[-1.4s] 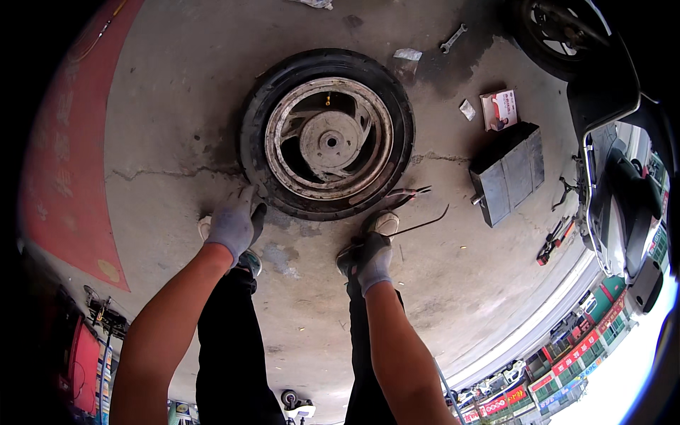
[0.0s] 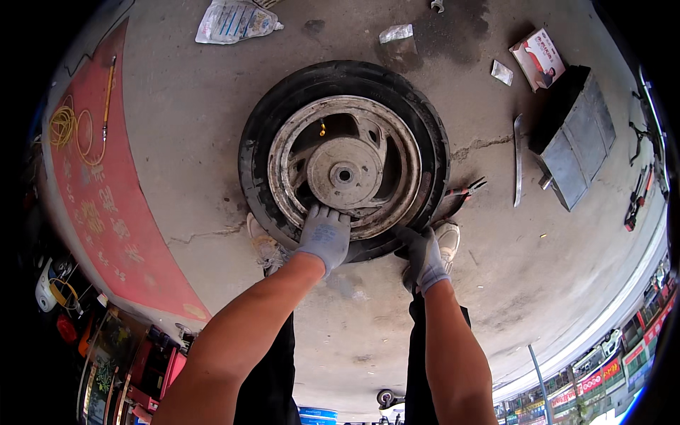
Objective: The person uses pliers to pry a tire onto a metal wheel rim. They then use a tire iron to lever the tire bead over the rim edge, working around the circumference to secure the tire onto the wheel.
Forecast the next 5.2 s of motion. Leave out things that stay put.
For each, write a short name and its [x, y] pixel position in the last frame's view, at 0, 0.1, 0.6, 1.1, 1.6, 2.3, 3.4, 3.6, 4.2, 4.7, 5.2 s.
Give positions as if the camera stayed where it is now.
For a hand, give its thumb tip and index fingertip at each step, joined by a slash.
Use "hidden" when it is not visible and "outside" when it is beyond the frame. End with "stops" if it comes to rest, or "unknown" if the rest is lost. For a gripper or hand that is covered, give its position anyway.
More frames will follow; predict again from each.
black tire on metal wheel rim: [343, 161] [356, 170] [442, 279] [370, 241] [330, 257] [370, 229] [400, 239] [400, 228] [367, 177] [327, 147] [372, 156]
left hand: [351, 239]/[346, 218] [365, 242]/[350, 225] [372, 270]/[381, 269] [406, 304]/[341, 247] [390, 316]/[334, 263] [241, 218]/[234, 158] [395, 306]/[423, 240] [388, 267]/[313, 161] [338, 188]/[301, 122] [277, 145]/[235, 95] [363, 123]/[278, 90]
right hand: [403, 228]/[407, 226] [420, 234]/[418, 231] [486, 377]/[476, 323] [437, 249]/[432, 243] [449, 256]/[437, 243] [456, 226]/[437, 221] [653, 256]/[624, 217] [603, 177]/[603, 177] [306, 310]/[376, 239] [360, 328]/[393, 279] [368, 313]/[394, 262]

